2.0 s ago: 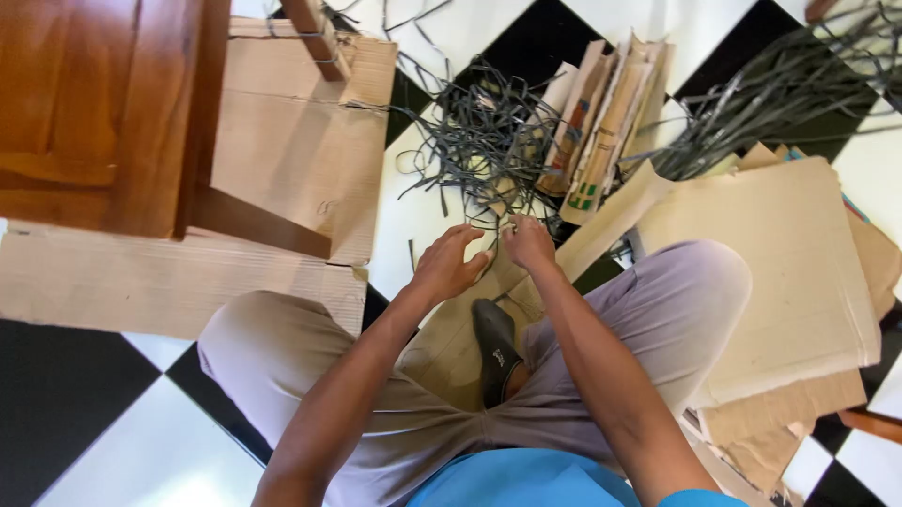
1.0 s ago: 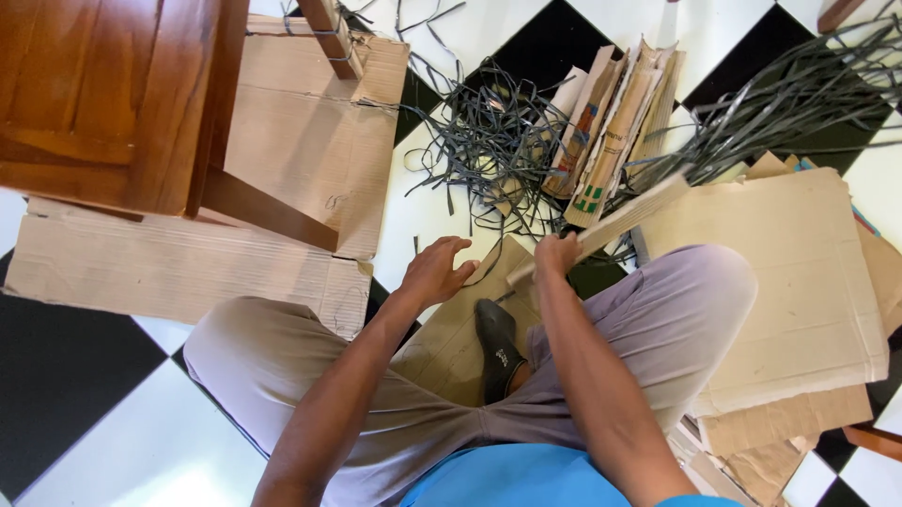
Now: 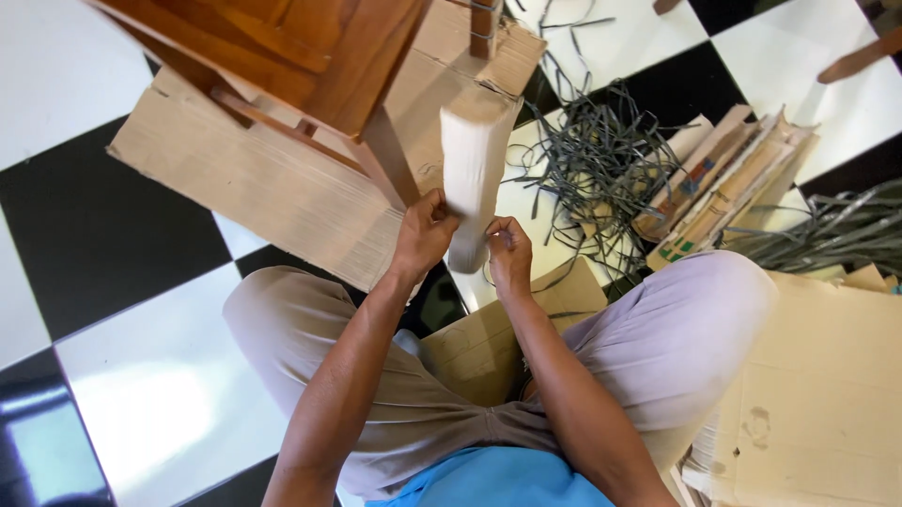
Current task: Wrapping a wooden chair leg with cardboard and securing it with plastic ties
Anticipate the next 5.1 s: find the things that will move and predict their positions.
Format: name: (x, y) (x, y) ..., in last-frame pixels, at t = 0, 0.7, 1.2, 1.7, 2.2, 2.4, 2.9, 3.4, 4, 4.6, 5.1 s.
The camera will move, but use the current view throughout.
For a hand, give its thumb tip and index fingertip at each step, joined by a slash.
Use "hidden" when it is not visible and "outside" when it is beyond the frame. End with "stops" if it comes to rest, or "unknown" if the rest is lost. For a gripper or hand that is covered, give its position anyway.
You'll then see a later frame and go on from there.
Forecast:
curved cardboard sleeve: (472, 176) (381, 179) (384, 181) (382, 176) (380, 178) (387, 165) stops
black plastic tie strip: (488, 280) (488, 280) (488, 280) (488, 280) (488, 280) (488, 280) (496, 293) (480, 265) (465, 210) (445, 163) (472, 122)
left hand: (455, 225)/(459, 213) (380, 206)/(384, 197) (383, 201)/(372, 191) (401, 203)/(369, 184) (395, 198)/(364, 182) (402, 214)/(356, 198) (436, 245)/(421, 243) (454, 246)/(469, 231) (443, 212)/(443, 213) (382, 191)/(383, 193) (383, 181)/(380, 182)
right hand: (488, 244)/(487, 236) (406, 196)/(406, 152) (398, 196)/(411, 160) (397, 196)/(408, 158) (398, 199)/(414, 165) (426, 202)/(430, 187) (497, 302)/(500, 297) (480, 268)/(483, 269) (475, 215)/(478, 213) (474, 155)/(484, 159) (498, 110)/(506, 125)

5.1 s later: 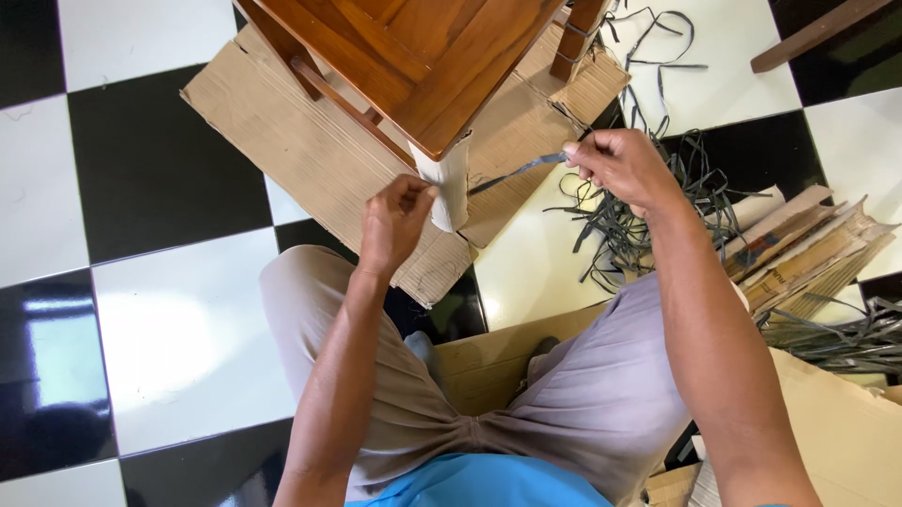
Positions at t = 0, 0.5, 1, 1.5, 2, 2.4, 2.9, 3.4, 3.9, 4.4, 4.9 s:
black plastic tie strip: (543, 161) (513, 215) (510, 223) (503, 224) (503, 233) (506, 230) (509, 228) (506, 240) stops
left hand: (436, 193)/(432, 192) (506, 227)/(502, 210) (507, 230)/(500, 214) (489, 227)/(490, 217) (486, 226)/(490, 216) (481, 220)/(486, 202) (487, 209)/(500, 224) (501, 224)/(491, 214) (505, 225)/(495, 217) (499, 219)/(494, 207) (496, 220)/(493, 210)
right hand: (568, 149)/(571, 164) (518, 194)/(519, 215) (509, 211)/(513, 221) (515, 229)/(515, 224) (507, 249)/(512, 237) (512, 240)/(514, 235) (515, 239)/(513, 232) (519, 258)/(523, 253) (503, 258)/(509, 249) (506, 250)/(520, 246) (508, 262)/(518, 249)

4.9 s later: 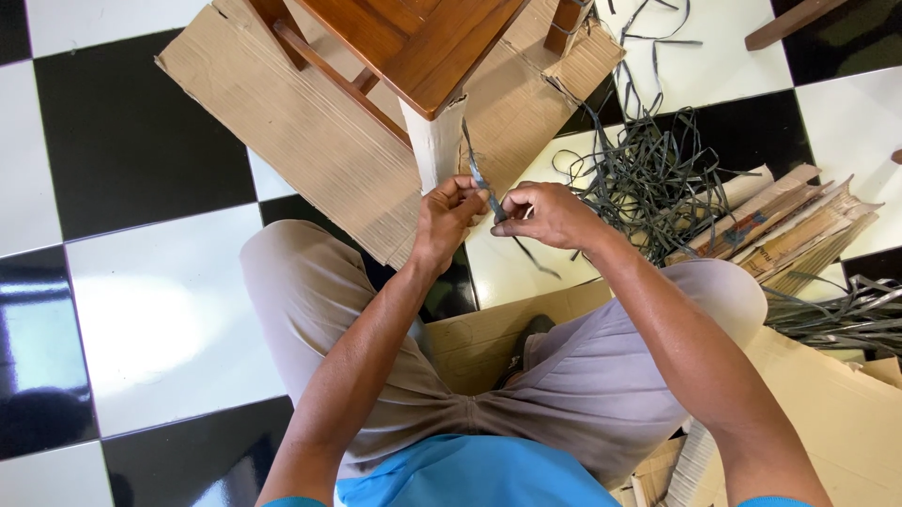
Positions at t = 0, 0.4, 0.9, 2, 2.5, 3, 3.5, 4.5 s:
black plastic tie strip: (498, 210) (505, 209) (494, 207) (500, 218) (493, 220) (491, 194) (487, 130) hidden
left hand: (487, 195)/(484, 186) (483, 194)/(481, 178) (491, 196)/(487, 186) (484, 189)/(482, 183) (483, 186)/(480, 190) (479, 175)/(476, 183) (449, 144)/(388, 111) (454, 140)/(401, 107)
right hand: (500, 238)/(510, 225) (505, 221)/(516, 210) (495, 229)/(505, 209) (509, 233)/(508, 236) (510, 256)/(511, 253) (500, 205)/(497, 206) (561, 130)/(559, 137) (565, 86)/(561, 82)

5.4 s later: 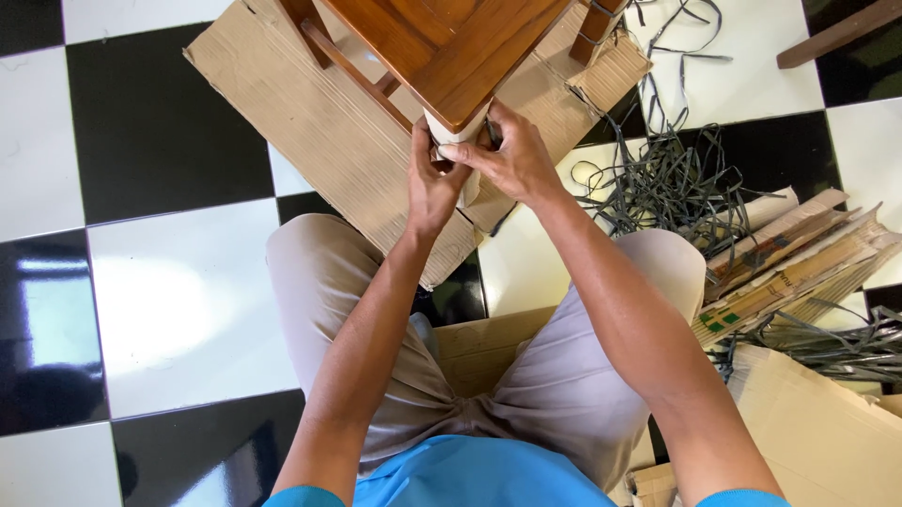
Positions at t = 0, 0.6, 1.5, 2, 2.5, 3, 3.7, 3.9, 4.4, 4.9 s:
black plastic tie strip: (493, 137) (486, 135) (402, 101) (435, 135) (442, 133) (454, 141) (453, 155) (453, 159) (448, 153) (453, 160)
left hand: (472, 156)/(441, 111) (410, 100)/(414, 85) (383, 95)/(393, 108) (440, 148)/(438, 144) (447, 147)/(444, 137) (449, 147)/(442, 137) (446, 169)/(447, 160) (453, 170)/(449, 160) (453, 182)/(449, 175) (450, 184)/(444, 168)
right hand: (438, 146)/(463, 126) (438, 148)/(458, 129) (443, 144)/(466, 130) (445, 142)/(465, 129) (481, 152)/(485, 121) (474, 167)/(457, 154) (459, 200)/(440, 197) (454, 216)/(449, 222) (448, 161)/(451, 154) (447, 161)/(447, 164)

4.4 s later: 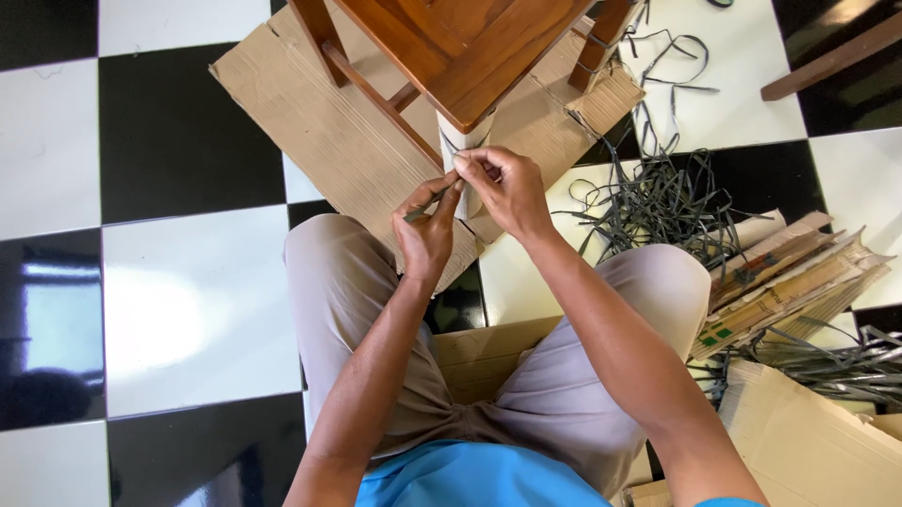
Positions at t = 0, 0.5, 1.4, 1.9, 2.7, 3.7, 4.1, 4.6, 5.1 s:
left hand: (461, 185)/(457, 179) (458, 187)/(452, 172) (435, 161)/(442, 167) (416, 143)/(455, 153) (464, 178)/(460, 176) (417, 140)/(424, 156) (436, 135)/(425, 156) (436, 132)/(424, 152) (448, 167)/(435, 166)
right hand: (457, 164)/(459, 158) (456, 165)/(456, 169) (468, 170)/(467, 172) (468, 159)/(468, 171) (466, 159)/(471, 172) (477, 161)/(472, 156) (476, 160)/(469, 155) (481, 164)/(474, 159) (476, 178)/(470, 179)

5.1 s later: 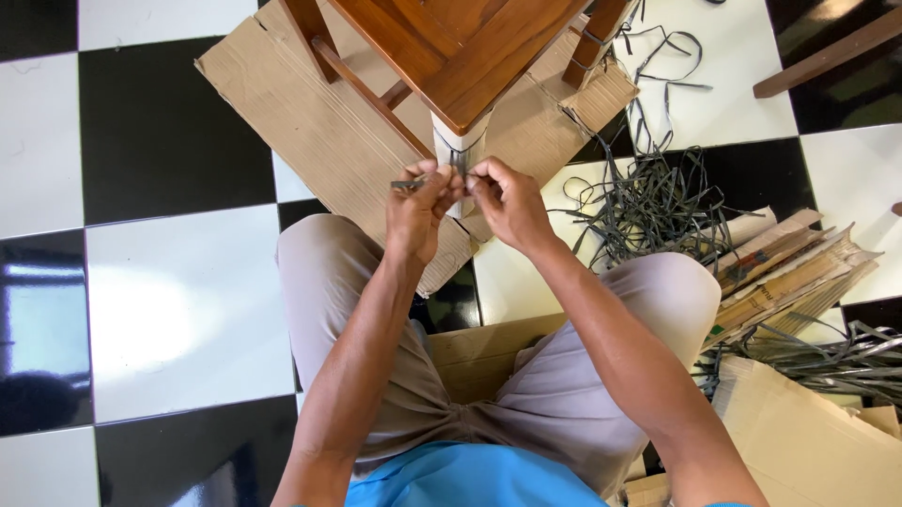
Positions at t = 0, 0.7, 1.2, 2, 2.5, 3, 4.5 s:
left hand: (443, 169)/(431, 168) (466, 177)/(464, 174) (464, 182)/(468, 180) (456, 177)/(458, 172) (411, 155)/(442, 160) (447, 158)/(452, 159) (459, 170)/(452, 159)
right hand: (472, 180)/(466, 181) (471, 191)/(462, 192) (460, 172)/(466, 169) (479, 167)/(462, 161) (466, 168)/(458, 164) (462, 169)/(454, 164) (467, 167)/(463, 158)

